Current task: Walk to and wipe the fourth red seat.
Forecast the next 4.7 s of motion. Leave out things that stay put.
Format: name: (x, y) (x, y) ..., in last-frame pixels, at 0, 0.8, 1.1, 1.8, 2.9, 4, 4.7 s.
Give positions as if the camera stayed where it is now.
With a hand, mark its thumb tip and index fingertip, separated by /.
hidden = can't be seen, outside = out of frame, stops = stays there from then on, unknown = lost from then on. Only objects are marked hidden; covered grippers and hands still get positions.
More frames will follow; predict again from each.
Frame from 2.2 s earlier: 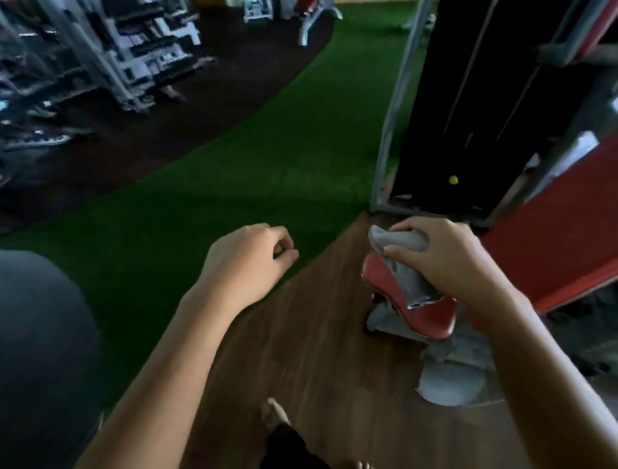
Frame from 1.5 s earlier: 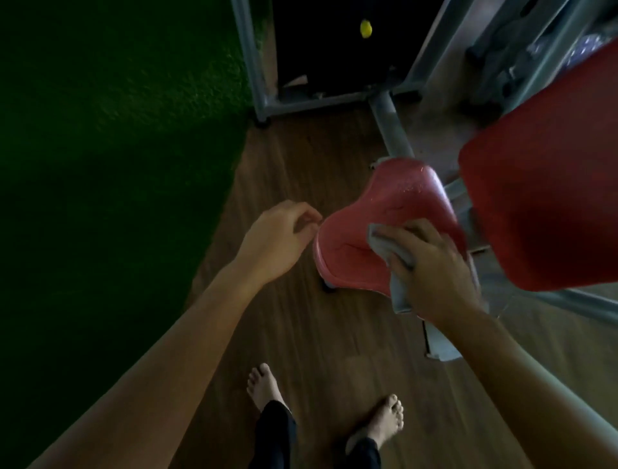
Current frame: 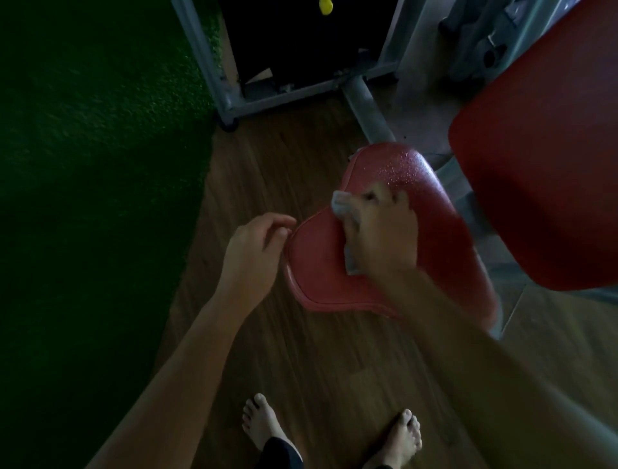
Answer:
grey cleaning cloth: (350, 227) (391, 207) (400, 241) (395, 154) (394, 243) (425, 271) (442, 280)
left hand: (282, 226)/(294, 220) (317, 203)/(318, 204) (316, 207)/(317, 207) (314, 203)/(314, 205) (317, 205)/(318, 208) (325, 201)/(321, 200) (337, 205)/(326, 201)
right hand: (339, 205)/(333, 194) (375, 188)/(368, 180) (389, 224)/(381, 214) (390, 125)/(388, 122) (399, 237)/(390, 213) (425, 241)/(426, 235) (449, 269)/(449, 248)

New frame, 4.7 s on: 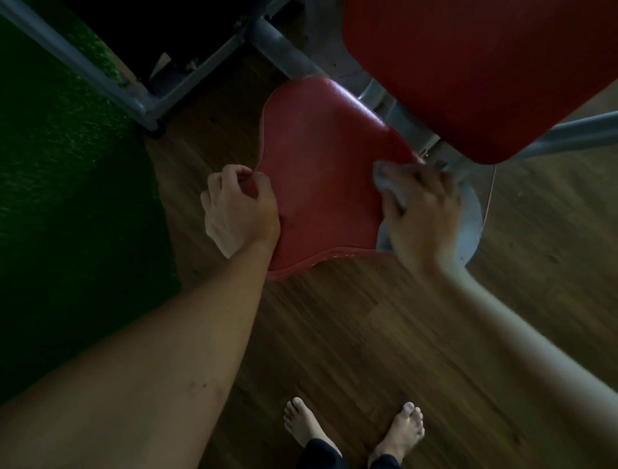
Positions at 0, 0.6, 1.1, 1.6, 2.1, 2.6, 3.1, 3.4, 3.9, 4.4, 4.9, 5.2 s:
grey cleaning cloth: (388, 201) (414, 197) (416, 185) (425, 161) (422, 151) (427, 175) (401, 148) (382, 118) (378, 134) (378, 134) (322, 88) (331, 87)
left hand: (257, 172)/(249, 171) (257, 171)/(247, 172) (268, 175)/(251, 167) (296, 187)/(282, 161) (287, 182)/(278, 160) (285, 181)/(279, 159) stops
right hand: (390, 188)/(384, 167) (415, 195)/(414, 162) (403, 208)/(406, 171) (413, 159)/(418, 146) (417, 146)/(418, 161) (427, 159)/(423, 162) (403, 147)/(406, 135) (379, 119)/(380, 111) (379, 135)/(382, 122) (372, 146)/(376, 120) (314, 93)/(322, 69) (326, 93)/(332, 71)

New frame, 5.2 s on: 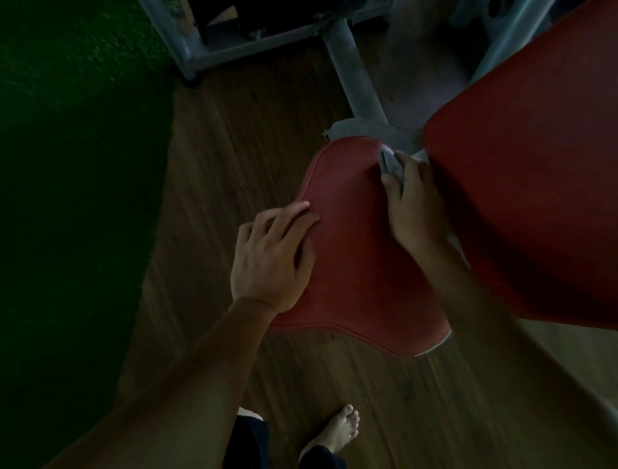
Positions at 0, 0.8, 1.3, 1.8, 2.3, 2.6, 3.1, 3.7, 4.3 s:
grey cleaning cloth: (392, 166) (384, 153) (403, 264) (393, 271) (363, 314) (325, 379) (278, 349) (288, 348) (330, 347)
left hand: (308, 240)/(311, 215) (308, 237)/(310, 213) (309, 238)/(311, 213) (311, 242)/(315, 213) (313, 260)/(323, 230) (310, 272)/(324, 264) (304, 280)/(318, 275) stops
right hand: (386, 172)/(399, 151) (378, 160)/(386, 142) (387, 285)/(383, 253) (370, 278)/(384, 247) (349, 315)/(356, 290) (314, 376)/(323, 364) (271, 343)/(276, 341) (281, 337)/(285, 340) (325, 340)/(333, 341)

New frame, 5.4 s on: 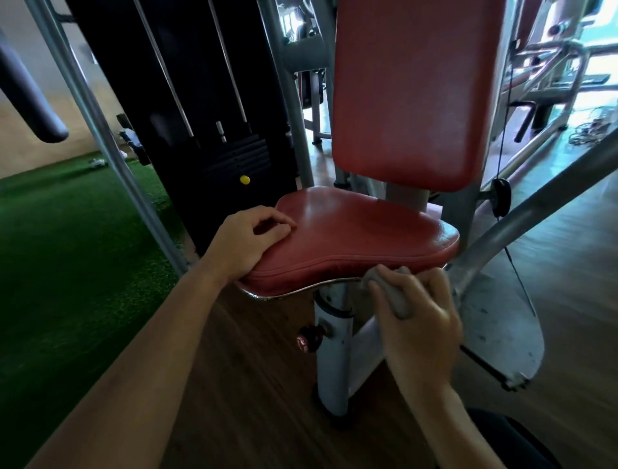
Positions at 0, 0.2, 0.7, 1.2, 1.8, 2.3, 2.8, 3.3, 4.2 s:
grey cleaning cloth: (392, 290) (428, 285) (414, 293) (470, 276) (451, 289) (461, 284) (461, 277) (475, 247) (348, 221)
left hand: (289, 225)/(296, 221) (290, 226)/(299, 224) (358, 219)/(361, 219) (360, 223)/(363, 221) (360, 222)/(366, 221) (361, 223)/(366, 221) (361, 224)/(366, 222) (351, 220)/(348, 220) (296, 219)/(298, 220)
right hand: (376, 285)/(386, 271) (416, 276)/(431, 274) (403, 281)/(409, 285) (451, 262)/(457, 258) (435, 274)/(441, 276) (445, 265)/(450, 274) (449, 264)/(452, 269) (457, 232)/(463, 227) (350, 224)/(352, 189)

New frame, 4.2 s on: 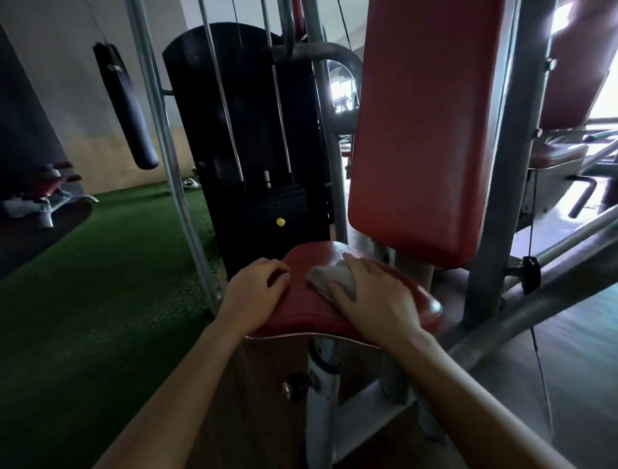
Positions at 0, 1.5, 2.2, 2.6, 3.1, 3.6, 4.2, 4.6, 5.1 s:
grey cleaning cloth: (333, 280) (330, 285) (274, 288) (277, 284) (275, 280) (240, 280) (205, 317) (207, 317) (225, 324)
left hand: (289, 271)/(293, 271) (292, 266)/(301, 258) (263, 247)/(294, 247) (279, 276)/(303, 261) (285, 270)/(301, 255) (252, 266)/(260, 256) (213, 308)/(216, 299) (213, 306)/(220, 297) (234, 339)/(233, 326)
right hand: (331, 284)/(343, 252) (331, 272)/(339, 266) (302, 246)/(299, 265) (339, 269)/(341, 272) (331, 272)/(337, 274) (302, 265)/(291, 257) (282, 266)/(283, 267) stops

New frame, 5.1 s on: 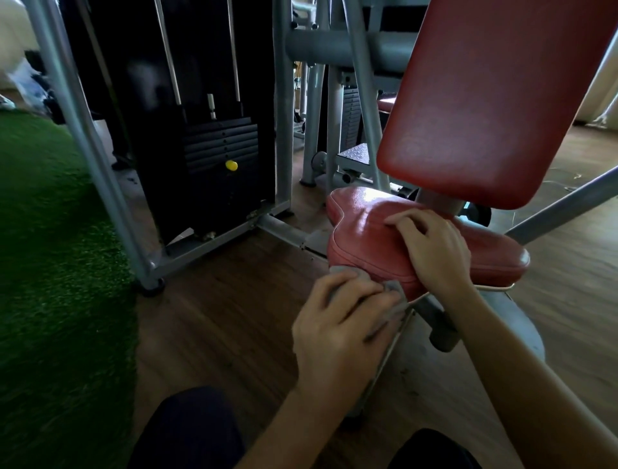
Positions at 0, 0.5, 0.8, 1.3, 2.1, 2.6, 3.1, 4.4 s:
grey cleaning cloth: (372, 295) (347, 299) (313, 253) (337, 220) (337, 219) (340, 220) (331, 224) (318, 242)
left hand: (400, 309)/(392, 295) (364, 294)/(354, 269) (329, 246)/(323, 225) (367, 206)/(366, 202) (373, 207)/(368, 207) (366, 205)/(365, 205) (346, 208)/(350, 202) (328, 231)/(330, 219)
right hand: (403, 214)/(386, 217) (390, 230)/(383, 230) (375, 215)/(378, 226) (392, 212)/(385, 212) (381, 218)/(384, 214) (373, 214)/(373, 219) (348, 208)/(365, 213) (369, 218)/(362, 209)

